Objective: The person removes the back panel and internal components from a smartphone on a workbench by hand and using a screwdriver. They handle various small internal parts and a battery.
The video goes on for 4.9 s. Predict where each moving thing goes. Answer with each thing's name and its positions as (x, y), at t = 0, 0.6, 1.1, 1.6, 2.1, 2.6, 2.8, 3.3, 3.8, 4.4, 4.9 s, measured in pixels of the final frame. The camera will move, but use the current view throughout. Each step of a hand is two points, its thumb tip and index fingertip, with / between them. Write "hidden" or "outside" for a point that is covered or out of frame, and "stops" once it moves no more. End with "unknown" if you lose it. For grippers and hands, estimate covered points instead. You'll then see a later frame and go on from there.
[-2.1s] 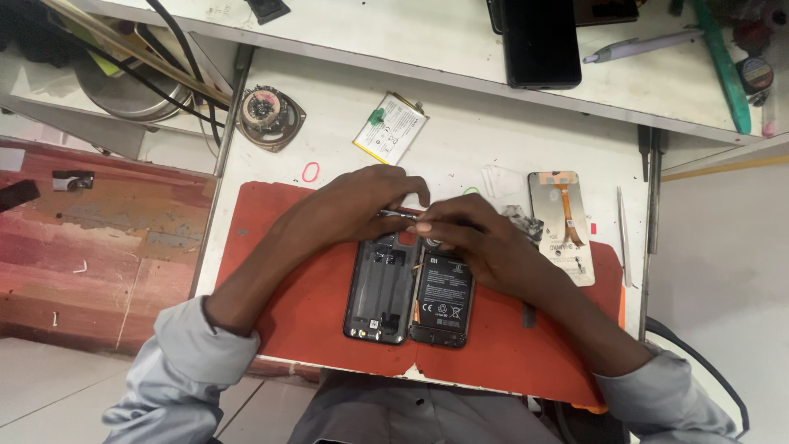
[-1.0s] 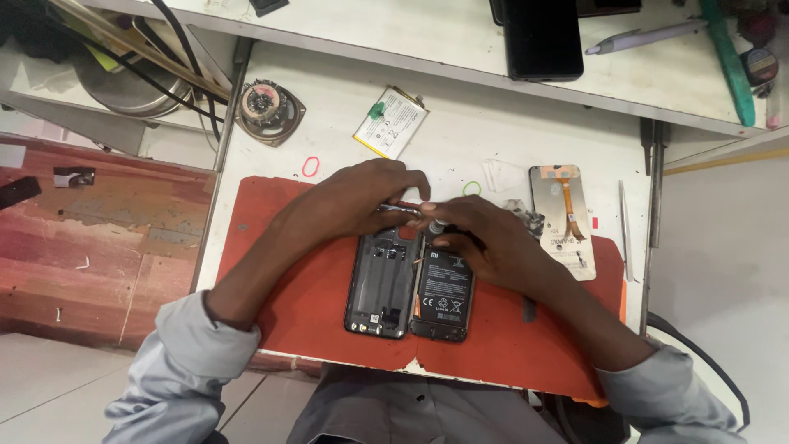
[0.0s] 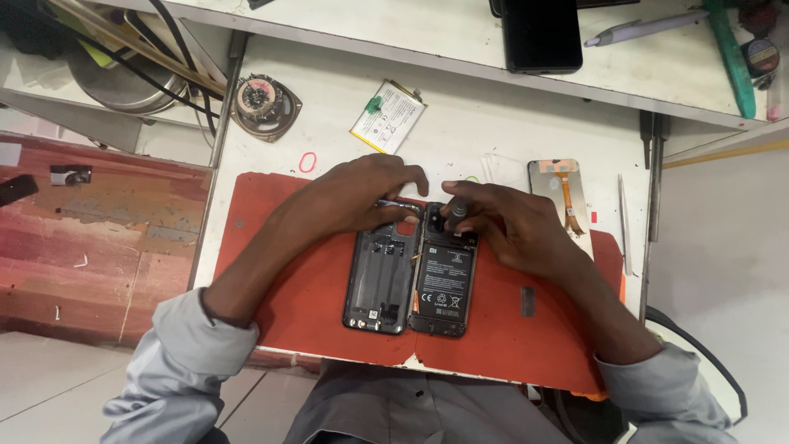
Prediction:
right hand: (474, 219)/(446, 184) (471, 228)/(441, 205) (477, 221)/(445, 189) (478, 217)/(446, 193) (469, 226)/(444, 197) (488, 223)/(443, 201) (478, 225)/(443, 200) (478, 230)/(442, 216) (474, 228)/(441, 207) (462, 237)/(438, 208) (472, 234)/(441, 210)

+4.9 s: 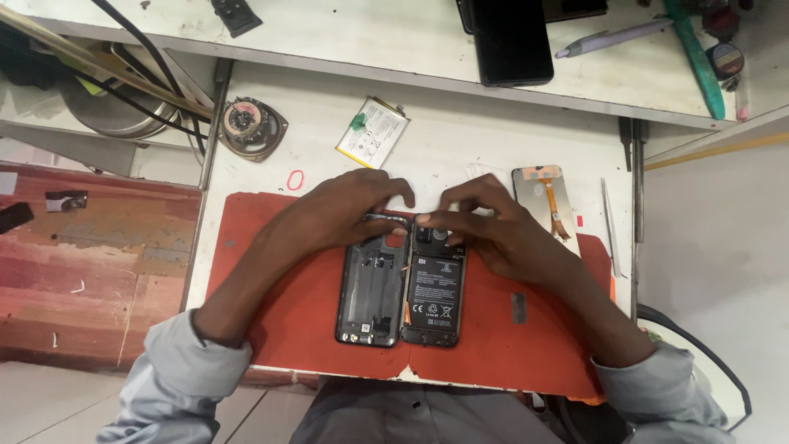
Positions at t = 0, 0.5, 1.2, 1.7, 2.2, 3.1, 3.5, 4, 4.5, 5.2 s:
grey precision screwdriver: (440, 233) (442, 233) (442, 232) (439, 233) (440, 233) (455, 227) (473, 196) (453, 203) stops
right hand: (460, 242)/(427, 220) (451, 246)/(424, 218) (453, 245)/(422, 214) (457, 246)/(424, 218) (447, 253)/(423, 220) (466, 235)/(438, 200) (474, 210)/(471, 146) (458, 217)/(447, 160) (466, 213)/(442, 171) (461, 218)/(436, 173)

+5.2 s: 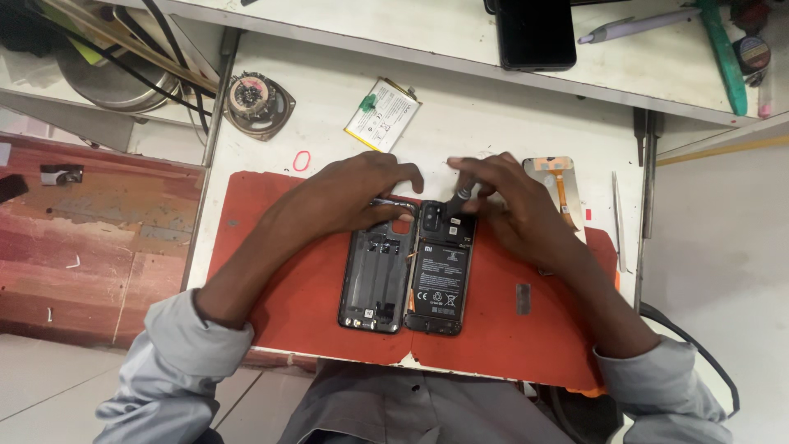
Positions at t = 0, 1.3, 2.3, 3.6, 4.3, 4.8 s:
right hand: (472, 208)/(450, 161) (497, 214)/(447, 180) (491, 214)/(446, 188) (486, 212)/(448, 184) (478, 214)/(450, 180) (486, 199)/(475, 162)

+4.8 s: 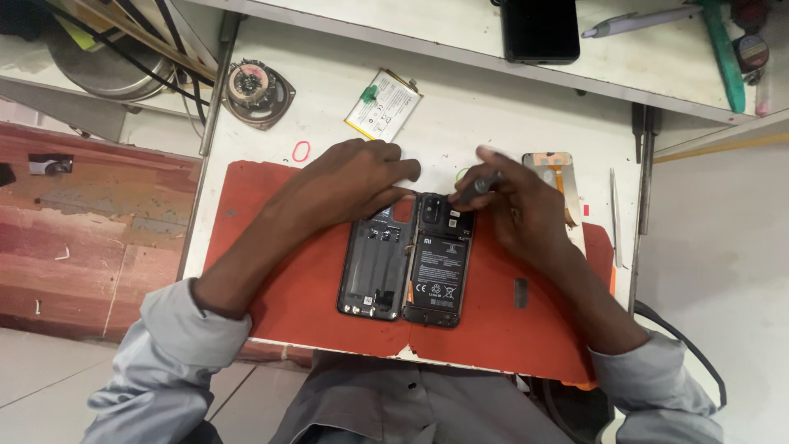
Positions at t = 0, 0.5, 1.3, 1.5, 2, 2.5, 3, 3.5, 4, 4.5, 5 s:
right hand: (489, 189)/(480, 151) (472, 187)/(466, 143) (475, 189)/(460, 148) (478, 185)/(461, 143) (468, 192)/(462, 146) (472, 189)/(463, 144) (472, 190)/(462, 146) (477, 193)/(459, 158) (479, 195)/(456, 158) (473, 193)/(455, 161) (484, 204)/(452, 169)

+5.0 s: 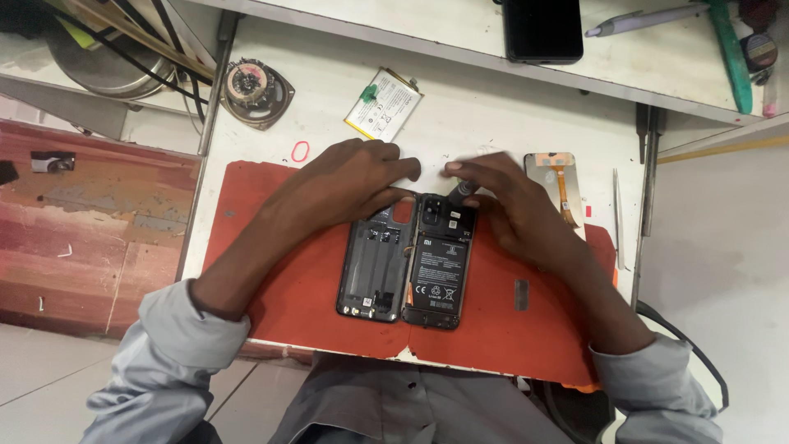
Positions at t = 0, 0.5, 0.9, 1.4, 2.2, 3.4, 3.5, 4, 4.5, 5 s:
grey precision screwdriver: (462, 190) (463, 191) (470, 187) (498, 164) (488, 170) (483, 178) (486, 175) (483, 179) stops
right hand: (486, 204)/(454, 168) (473, 203)/(456, 162) (489, 197)/(462, 158) (499, 173)/(502, 114) (498, 183)/(480, 131) (509, 185)/(475, 143) (509, 182)/(477, 139) (496, 184)/(470, 152) (496, 193)/(466, 167) (493, 190)/(470, 161)

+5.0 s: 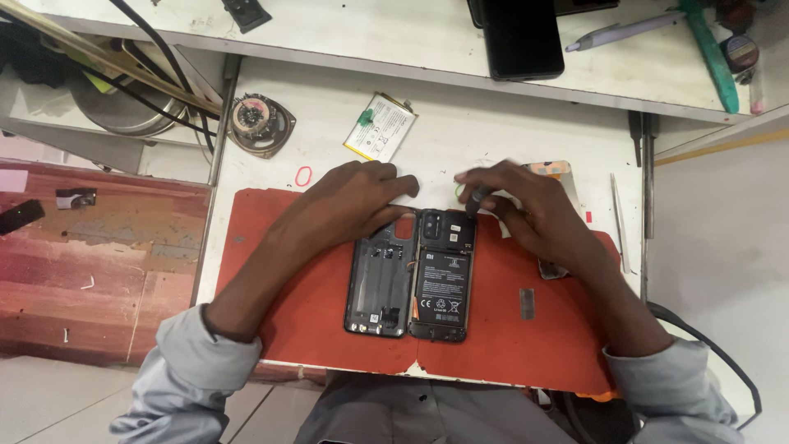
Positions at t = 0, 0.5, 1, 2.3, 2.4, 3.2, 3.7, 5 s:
grey precision screwdriver: (476, 199) (476, 200) (470, 200) (494, 194) (493, 193) (492, 203) (486, 208) (488, 208)
right hand: (487, 204)/(461, 178) (485, 207)/(462, 175) (500, 209)/(456, 170) (517, 211)/(484, 161) (513, 211)/(483, 163) (509, 213)/(481, 172) (515, 213)/(479, 174) (502, 217)/(472, 186)

